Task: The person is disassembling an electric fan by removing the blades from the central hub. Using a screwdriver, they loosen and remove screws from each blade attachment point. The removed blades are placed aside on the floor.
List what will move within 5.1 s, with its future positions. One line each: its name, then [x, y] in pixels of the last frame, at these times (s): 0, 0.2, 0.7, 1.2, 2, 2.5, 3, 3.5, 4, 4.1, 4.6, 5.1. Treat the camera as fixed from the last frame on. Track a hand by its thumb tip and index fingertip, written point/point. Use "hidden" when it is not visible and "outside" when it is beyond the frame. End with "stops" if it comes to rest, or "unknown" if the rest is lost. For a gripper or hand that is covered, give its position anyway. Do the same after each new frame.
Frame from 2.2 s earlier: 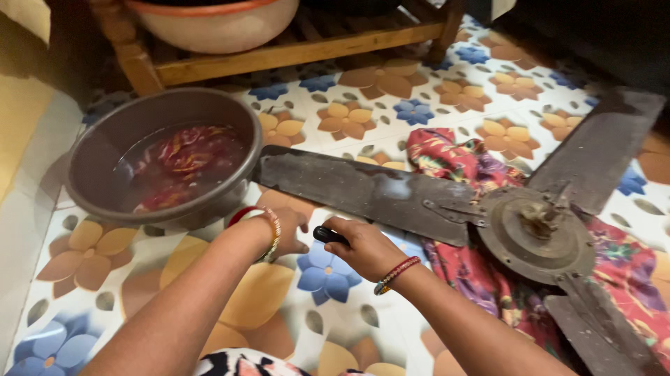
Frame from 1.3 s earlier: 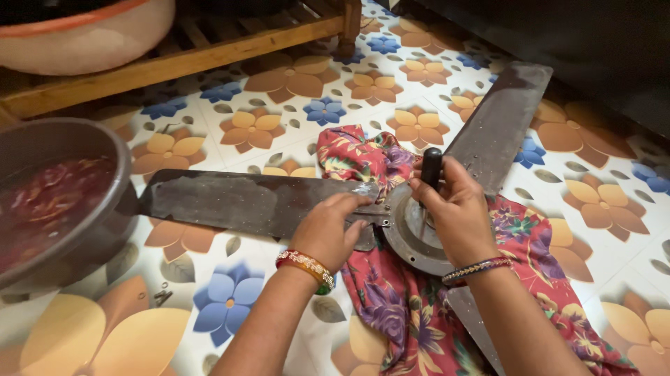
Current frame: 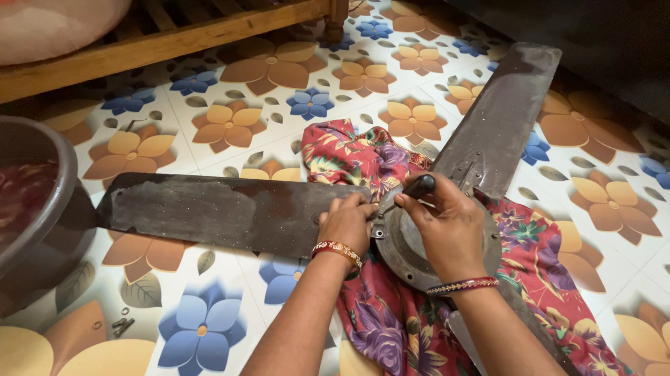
black-handled screwdriver: [408, 194] [409, 193] [415, 196] [416, 199] hidden hidden [408, 195] [414, 204] [403, 204] [394, 200] [381, 215] [383, 203]
left hand: [369, 226]/[378, 210] [370, 226]/[379, 211] [366, 233]/[384, 221] [375, 246]/[384, 232] [419, 202]/[448, 177] [418, 190]/[424, 174] [429, 190]/[398, 170] [418, 208]/[423, 180] [423, 208]/[400, 190] [419, 203]/[387, 191] [355, 235]/[380, 193] [387, 214]/[381, 186]
right hand: [400, 198]/[408, 185] [399, 198]/[410, 190] [406, 190]/[426, 194] [400, 197]/[419, 195] [402, 212]/[410, 194] [407, 206]/[410, 191] [408, 217]/[409, 193] [408, 218]/[409, 195] [402, 218]/[404, 192] [402, 216]/[400, 188] [379, 230]/[378, 207] [386, 220]/[381, 198]

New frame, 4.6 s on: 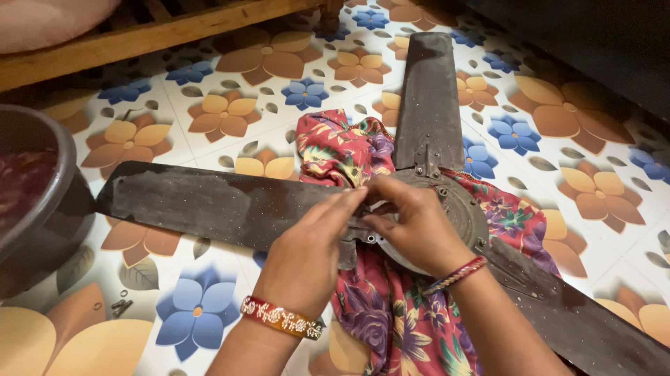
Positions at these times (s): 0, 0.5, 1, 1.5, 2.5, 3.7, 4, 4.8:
black-handled screwdriver: [364, 205] [367, 194] [371, 196] [366, 205] [340, 323] [342, 215] [410, 193] [408, 187]
left hand: [339, 224]/[362, 184] [369, 204]/[364, 177] [367, 205]/[378, 175] [363, 212]/[357, 202] [330, 297]/[334, 289] [341, 237]/[328, 203] [335, 248]/[334, 216] [369, 240]/[366, 214]
right hand: [364, 219]/[362, 197] [371, 210]/[367, 189] [377, 212]/[369, 190] [375, 213]/[370, 185] [364, 301]/[352, 282] [338, 214]/[337, 204] [420, 182]/[423, 177] [410, 187]/[416, 172]

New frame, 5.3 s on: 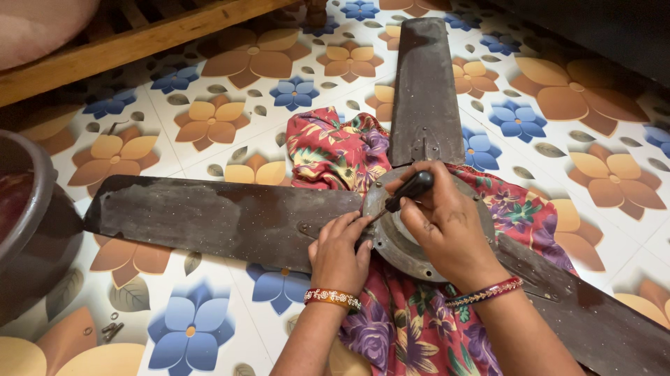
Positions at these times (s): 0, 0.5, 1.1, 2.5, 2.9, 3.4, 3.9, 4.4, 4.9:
left hand: [370, 246]/[369, 218] [378, 222]/[380, 205] [383, 215]/[381, 206] [383, 222]/[370, 216] [384, 216]/[373, 210] [384, 214]/[372, 209] [384, 215]/[371, 211] [387, 210]/[388, 180] [401, 209]/[382, 189]
right hand: [405, 200]/[407, 177] [400, 200]/[396, 184] [402, 191]/[415, 165] [393, 200]/[396, 162] [402, 191]/[402, 155] [404, 189]/[400, 154] [403, 191]/[396, 157] [408, 189]/[403, 167] [401, 191]/[393, 168]

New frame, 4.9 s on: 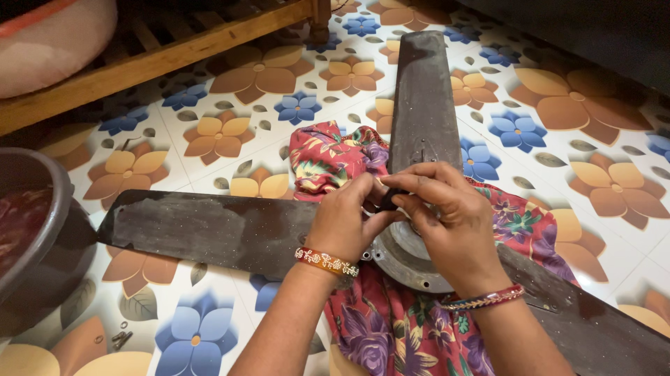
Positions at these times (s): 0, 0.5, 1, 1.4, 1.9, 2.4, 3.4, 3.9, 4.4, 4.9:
black-handled screwdriver: [389, 198] [387, 195] [378, 209] [388, 193] [394, 191] [386, 199] [391, 194] [394, 193] [392, 203] [391, 198]
left hand: [400, 214]/[381, 196] [393, 210]/[382, 193] [397, 223]/[389, 186] [389, 211]/[384, 189] [395, 210]/[392, 182] [397, 209]/[382, 188] [389, 214]/[392, 188] [394, 211]/[388, 190] [396, 219]/[399, 194] [400, 214]/[395, 184]
right hand: [398, 197]/[389, 175] [391, 206]/[386, 177] [390, 210]/[378, 199] [387, 200]/[394, 174] [394, 199]/[391, 174] [395, 204]/[383, 182] [384, 206]/[387, 178] [392, 206]/[390, 171] [403, 202]/[387, 181] [398, 201]/[395, 175]

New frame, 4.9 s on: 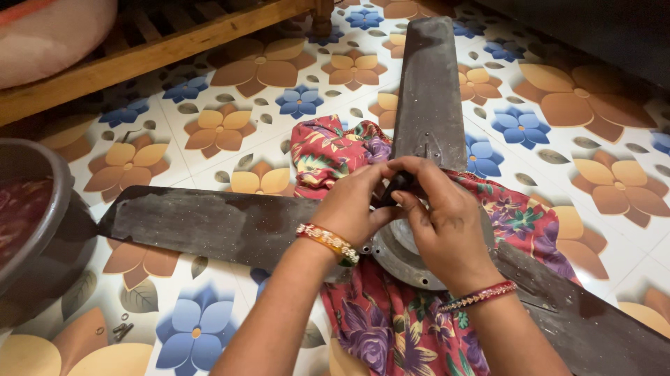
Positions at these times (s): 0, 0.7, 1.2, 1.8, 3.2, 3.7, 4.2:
black-handled screwdriver: [393, 191] [402, 186] [382, 186] [378, 179] [394, 190] [363, 167] [359, 195]
left hand: [401, 207]/[396, 177] [408, 204]/[421, 188] [369, 157]/[399, 186] [387, 113]/[394, 144] [420, 134]/[415, 176] [338, 134]/[371, 154] [341, 151]/[354, 145]
right hand: [399, 193]/[397, 167] [387, 192]/[412, 180] [412, 183]/[402, 176] [396, 214]/[385, 203] [392, 259]/[394, 211] [391, 251]/[398, 211] [392, 247]/[397, 207]

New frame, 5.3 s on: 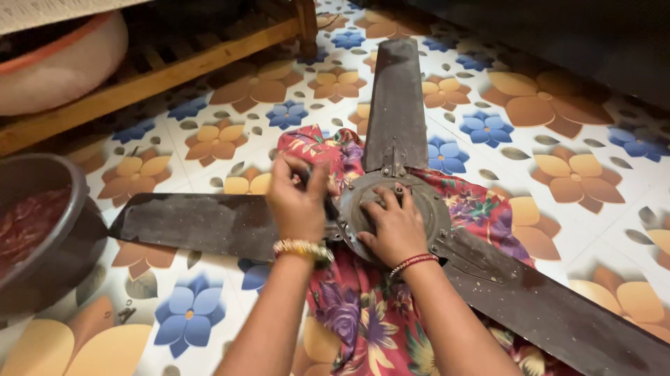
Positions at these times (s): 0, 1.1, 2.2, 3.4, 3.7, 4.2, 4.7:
black-handled screwdriver: [325, 202] [320, 183] [332, 186] [312, 185] [314, 189] [322, 183] [322, 189]
left hand: [325, 167]/[308, 178] [317, 142]/[318, 151] [338, 150]/[341, 161] [311, 167]/[304, 158] [308, 174]/[304, 156] [335, 165]/[308, 156] [314, 147]/[301, 147]
right hand: [362, 238]/[364, 206] [363, 240]/[361, 204] [362, 241]/[361, 205] [364, 242]/[361, 207] [361, 239]/[358, 211] [345, 230]/[352, 219] [347, 231]/[354, 220]

